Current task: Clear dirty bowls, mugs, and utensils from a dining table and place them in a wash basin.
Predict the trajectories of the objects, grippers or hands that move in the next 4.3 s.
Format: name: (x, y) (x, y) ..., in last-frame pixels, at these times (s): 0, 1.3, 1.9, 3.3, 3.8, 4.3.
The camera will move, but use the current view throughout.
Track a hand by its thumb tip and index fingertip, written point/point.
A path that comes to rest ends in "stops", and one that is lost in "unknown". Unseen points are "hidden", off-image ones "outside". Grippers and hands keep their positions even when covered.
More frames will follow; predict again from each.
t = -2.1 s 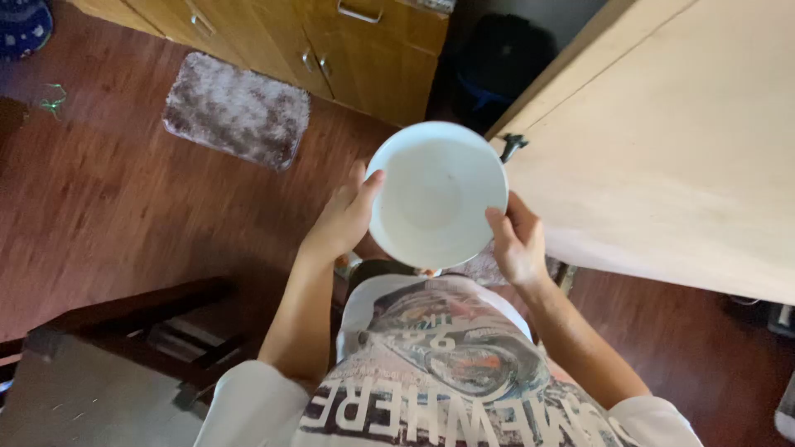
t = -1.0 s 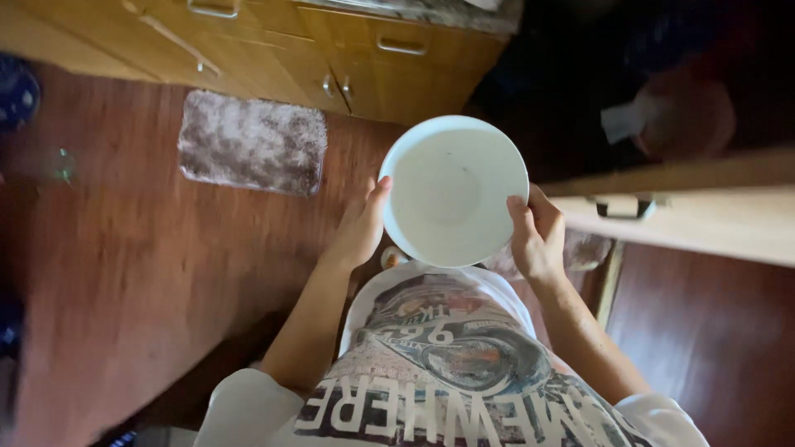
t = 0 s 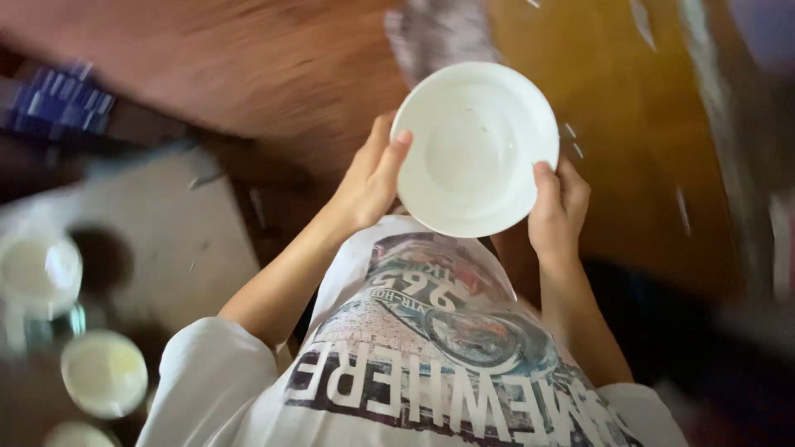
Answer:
white ridged bowl: (475, 149) outside outside outside outside outside
left hand: (404, 130)/(407, 114) outside outside outside outside outside
right hand: (542, 165)/(532, 153) outside outside outside outside outside

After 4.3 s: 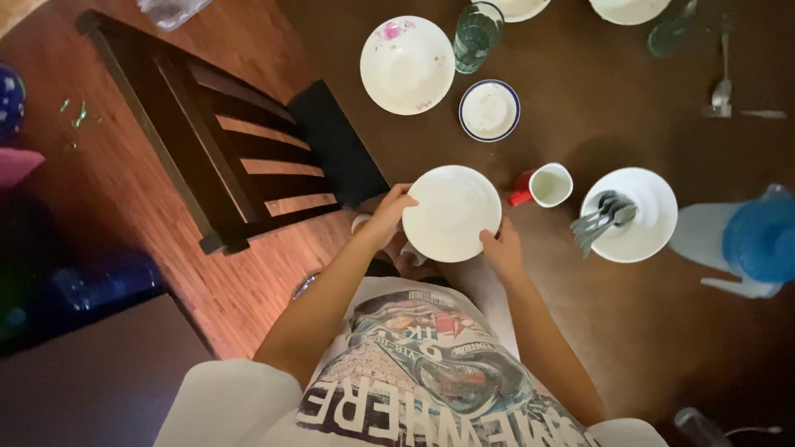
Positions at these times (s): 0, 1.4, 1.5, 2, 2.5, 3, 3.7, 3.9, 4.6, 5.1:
white ridged bowl: (452, 214) (237, 310) (186, 324) outside outside outside outside outside outside outside
left hand: (413, 199)/(419, 188) (196, 327)/(199, 307) (147, 347)/(153, 329) outside outside outside outside outside outside outside
right hand: (484, 232)/(488, 218) (301, 288)/(298, 273) (252, 295)/(247, 280) outside outside outside outside outside outside outside

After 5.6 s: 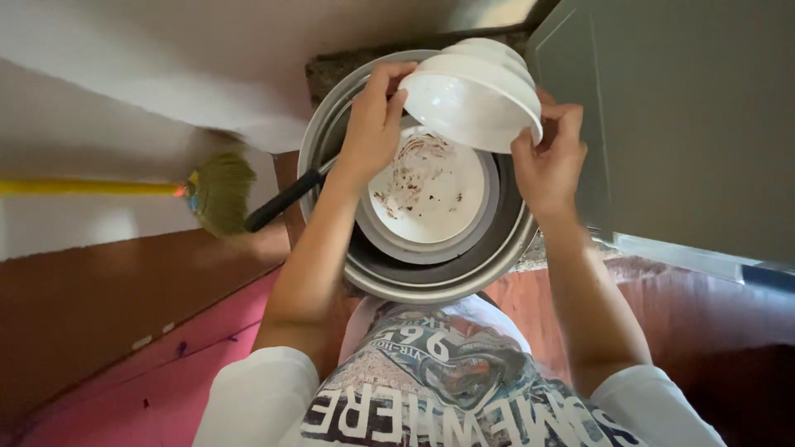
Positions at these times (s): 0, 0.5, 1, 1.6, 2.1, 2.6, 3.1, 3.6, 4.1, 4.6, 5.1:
white ridged bowl: (472, 99) (455, 100) (438, 130) (470, 147) hidden hidden hidden hidden hidden hidden hidden
left hand: (405, 89)/(411, 70) (387, 108)/(399, 89) (378, 118)/(389, 100) (490, 253)/(503, 228) outside outside outside outside outside outside outside
right hand: (524, 125)/(540, 117) (496, 118)/(518, 115) (462, 162)/(489, 114) (537, 267)/(561, 232) outside outside outside outside outside outside outside

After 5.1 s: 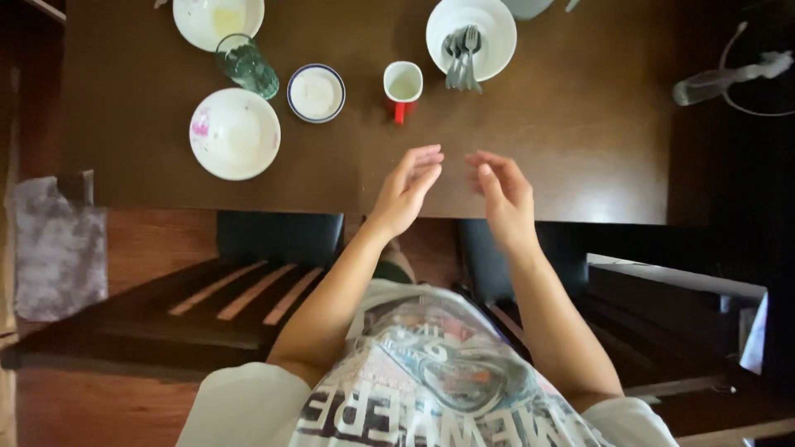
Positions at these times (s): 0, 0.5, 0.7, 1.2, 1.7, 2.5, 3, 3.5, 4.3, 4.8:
plain white bowl: (471, 35) (471, 35) (471, 35) (470, 34) (470, 43) (449, 136) (436, 143) (430, 143) (341, 192) (180, 408)
bunch of metal spoons and forks: (461, 56) (461, 56) (458, 52) (459, 56) (484, 45) (418, 80) (400, 81) (400, 74) (402, 93) (402, 93)
left hand: (435, 169)/(437, 149) (449, 76)/(440, 75) (451, 77)/(424, 74) (453, 73)/(446, 78) (456, 85)/(445, 80) (432, 163)/(422, 157) (421, 165)/(414, 156) (413, 165)/(403, 160) (332, 237)/(324, 220) outside/(196, 425)
right hand: (485, 168)/(478, 155) (459, 58)/(475, 51) (448, 68)/(470, 70) (466, 75)/(472, 75) (491, 64)/(497, 69) (444, 97)/(445, 101) (423, 100)/(419, 99) (415, 86)/(420, 81) (381, 154)/(378, 147) (217, 319)/(214, 302)

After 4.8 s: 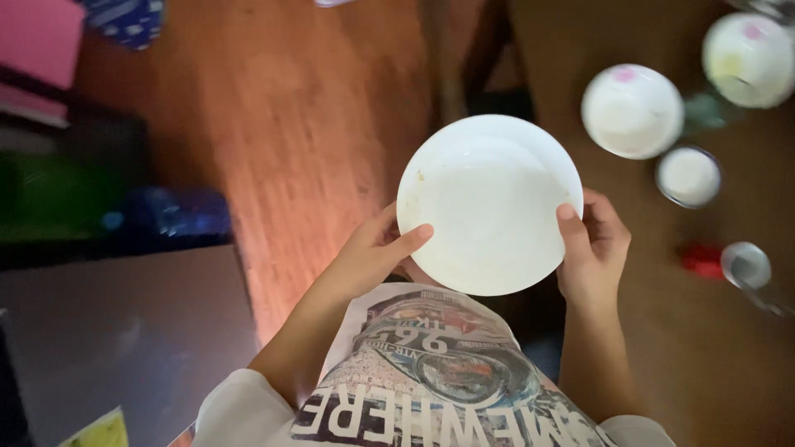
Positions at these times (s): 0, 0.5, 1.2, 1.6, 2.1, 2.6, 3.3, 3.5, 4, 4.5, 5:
plain white bowl: (489, 205) (224, 85) outside outside outside outside outside outside outside outside outside
left hand: (427, 227)/(434, 206) (144, 120)/(181, 112) outside outside outside outside outside outside outside outside outside
right hand: (565, 207)/(564, 192) (277, 46)/(278, 51) outside outside outside outside outside outside outside outside outside

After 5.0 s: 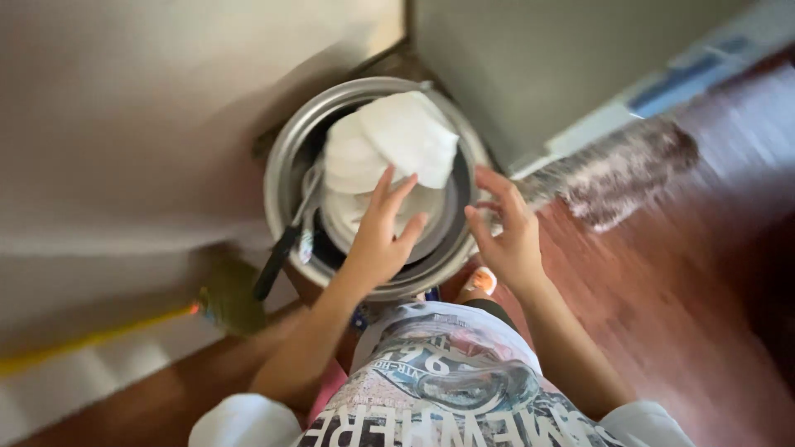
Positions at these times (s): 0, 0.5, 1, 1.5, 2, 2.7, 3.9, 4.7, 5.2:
left hand: (424, 219)/(414, 176) (745, 342)/(755, 305) outside outside outside outside outside outside outside
right hand: (471, 210)/(480, 175) (782, 350)/outside outside outside outside outside outside outside outside

